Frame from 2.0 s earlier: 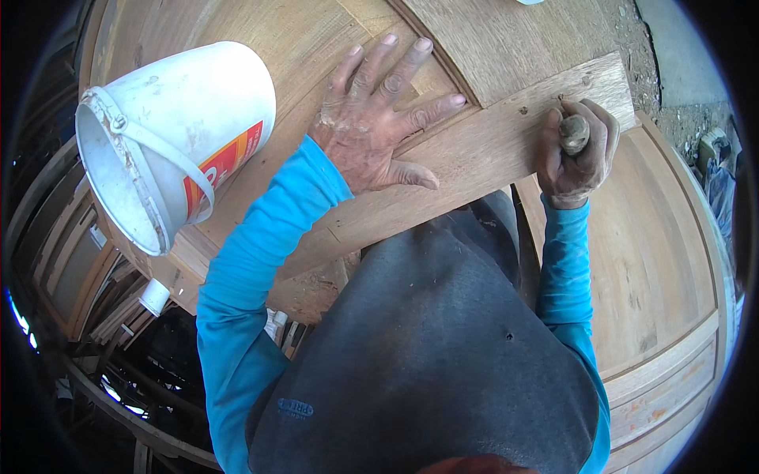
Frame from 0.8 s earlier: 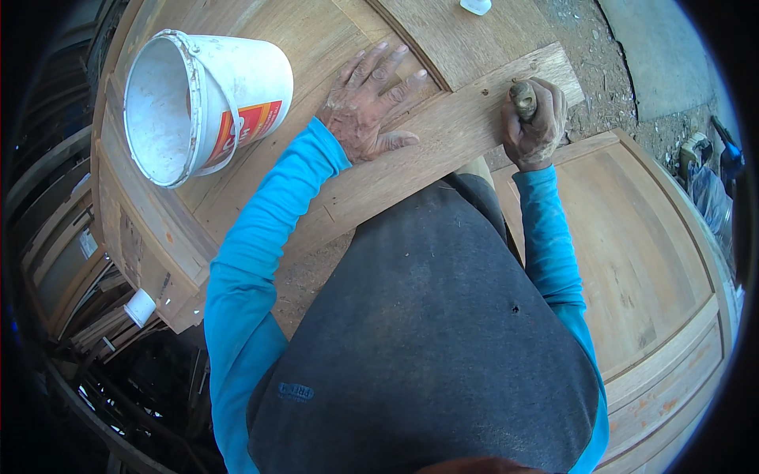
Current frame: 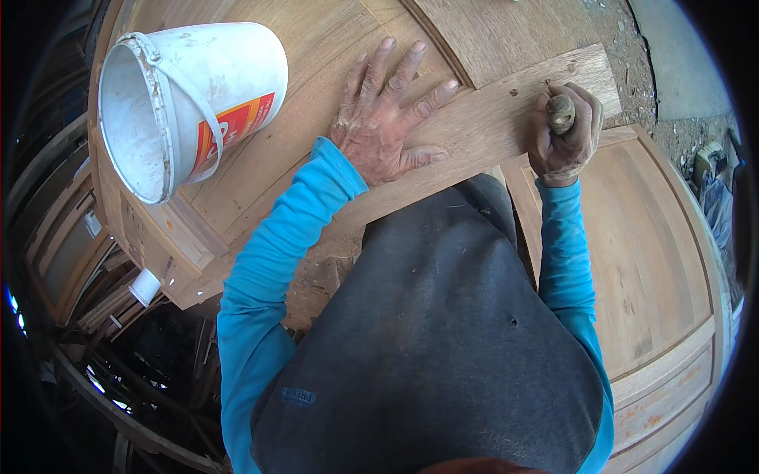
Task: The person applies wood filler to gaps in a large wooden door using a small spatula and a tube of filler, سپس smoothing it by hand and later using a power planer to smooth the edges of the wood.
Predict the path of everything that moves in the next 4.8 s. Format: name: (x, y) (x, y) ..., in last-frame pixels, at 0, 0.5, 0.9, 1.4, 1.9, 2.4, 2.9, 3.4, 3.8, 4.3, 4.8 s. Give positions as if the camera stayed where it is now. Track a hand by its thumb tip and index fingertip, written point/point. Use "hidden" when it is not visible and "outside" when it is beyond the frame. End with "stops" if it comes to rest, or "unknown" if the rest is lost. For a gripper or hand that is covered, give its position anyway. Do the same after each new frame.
wooden-handled putty knife: (559, 110) (565, 122) (580, 149) (579, 148) (546, 100) (532, 65) (547, 84) stops
left hand: (444, 160)/(456, 89) (448, 168)/(456, 92) (450, 179)/(460, 105) (451, 170)/(460, 103) (365, 167)/(348, 133) (343, 179)/(335, 181) (346, 175)/(338, 180) (352, 182)/(343, 182) (358, 184)/(348, 184) (358, 182)/(348, 182) (353, 179)/(344, 179)
right hand: (534, 106)/(553, 86) (540, 100)/(557, 91) (556, 121)/(568, 107) (560, 118)/(568, 104) (527, 102)/(546, 76) (524, 81)/(531, 39) (474, 136)/(471, 88) (445, 129)/(471, 73) (441, 133)/(461, 78) (445, 133)/(454, 86) (536, 46)/(570, 19)

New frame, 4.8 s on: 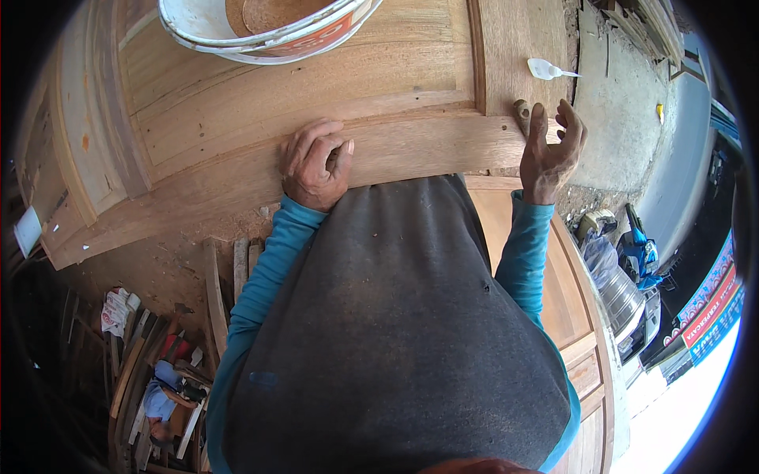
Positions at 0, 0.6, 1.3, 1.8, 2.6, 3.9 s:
small white squeeze bottle with nozzle: (546, 70) (566, 78) (516, 144) (502, 144) stops
right hand: (534, 107)/(562, 103) (560, 77)/(559, 69) (516, 150)/(512, 144) (497, 144)/(499, 139) (496, 137)/(496, 138) (499, 137)/(499, 138)

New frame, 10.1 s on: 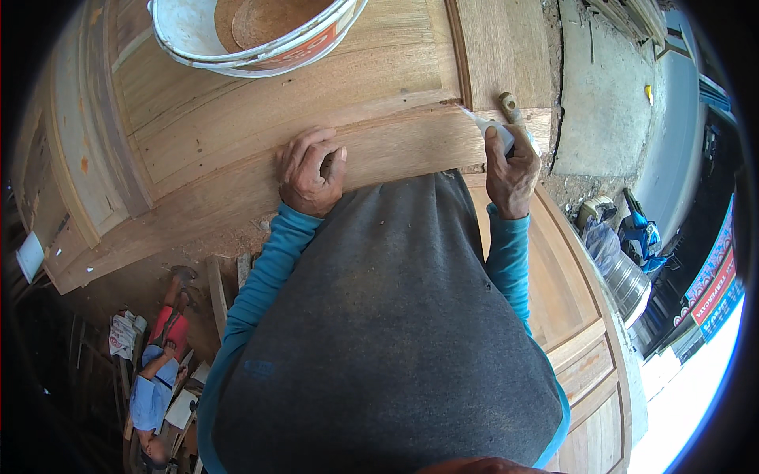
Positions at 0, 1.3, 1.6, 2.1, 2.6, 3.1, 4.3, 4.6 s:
small white squeeze bottle with nozzle: (496, 133) (533, 102) (539, 49) (516, 39) (516, 35) (519, 26) (519, 47) (526, 47)
left hand: (341, 152)/(335, 147) (338, 151)/(332, 147) (324, 142)/(316, 138) (323, 139)/(316, 137) (318, 137)/(297, 124) (312, 128)/(283, 117) (280, 139)/(256, 154) (322, 163)/(286, 174)
right hand: (490, 127)/(494, 133) (530, 108)/(521, 90) (529, 60)/(528, 51) (506, 42)/(509, 37) (497, 34)/(508, 35) (498, 25)/(508, 25) (495, 54)/(488, 41) (503, 58)/(489, 32)

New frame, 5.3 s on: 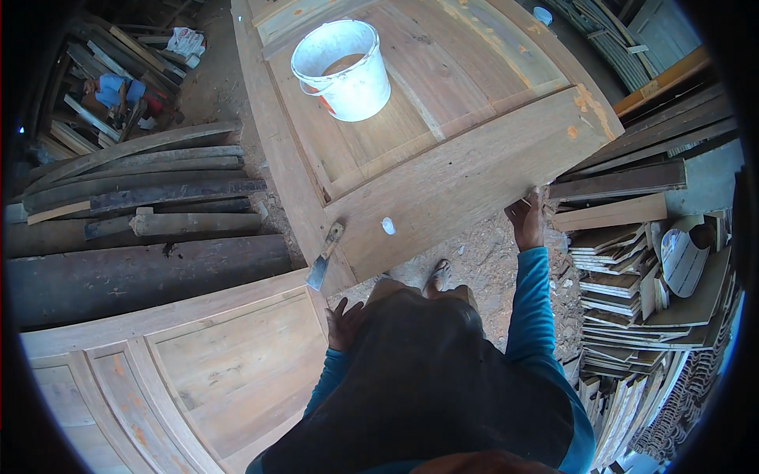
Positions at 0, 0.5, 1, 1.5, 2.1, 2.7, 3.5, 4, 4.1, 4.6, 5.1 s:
wooden-handled putty knife: (326, 254) (326, 254) (326, 254) (326, 254) (326, 254) (326, 254) (326, 254) (326, 254) (326, 254) (326, 254) (275, 261)
small white squeeze bottle with nozzle: (388, 225) (388, 225) (388, 225) (388, 225) (388, 225) (336, 236) (497, 151) (494, 135) (483, 153) (342, 248) (290, 232)
large wooden panel door with filler patches: (391, 65) (377, 131) (392, 125) (376, 107) (383, 130) (386, 86) stops
left hand: (321, 307)/(343, 297) (341, 283)/(350, 272) (336, 287)/(347, 278) (299, 284)/(310, 274) (312, 293)/(324, 288) (335, 240)/(305, 226) (483, 159)/(474, 154) (492, 137)/(484, 139) (476, 150)/(468, 157) (329, 245)/(312, 250) (290, 236)/(281, 242)
right hand: (536, 191)/(523, 189) (535, 182)/(528, 179) (534, 188)/(526, 185) (495, 201)/(487, 201) (500, 205)/(491, 204) (526, 266)/(516, 272) (559, 150)/(562, 132) (554, 151)/(556, 148) (554, 150)/(555, 147) (547, 131)/(543, 130) (562, 150)/(559, 145)

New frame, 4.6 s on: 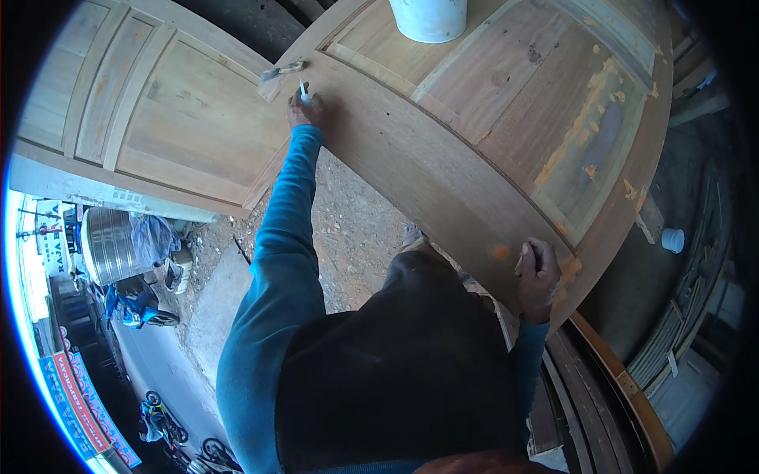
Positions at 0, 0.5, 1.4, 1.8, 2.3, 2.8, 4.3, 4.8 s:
wooden-handled putty knife: (281, 71) (285, 62) (422, 168) (438, 177) (449, 191) (456, 197) (459, 211) (460, 210)
small white squeeze bottle with nozzle: (305, 95) (309, 58) (429, 183) (447, 188) (456, 202) (465, 210) (476, 222) (474, 224)
left hand: (321, 91)/(311, 82) (318, 62)/(311, 59) (432, 181)/(430, 172) (452, 185)/(448, 177) (460, 197)/(456, 190) (472, 199)/(463, 193) (483, 209)/(478, 204) (479, 208)/(472, 204)
right hand: (529, 249)/(528, 244) (518, 278)/(523, 272) (514, 291)/(522, 278) (513, 283)/(521, 268) (600, 206)/(602, 207) (598, 206)/(600, 201) (598, 212)/(599, 207) (598, 215)/(599, 211)

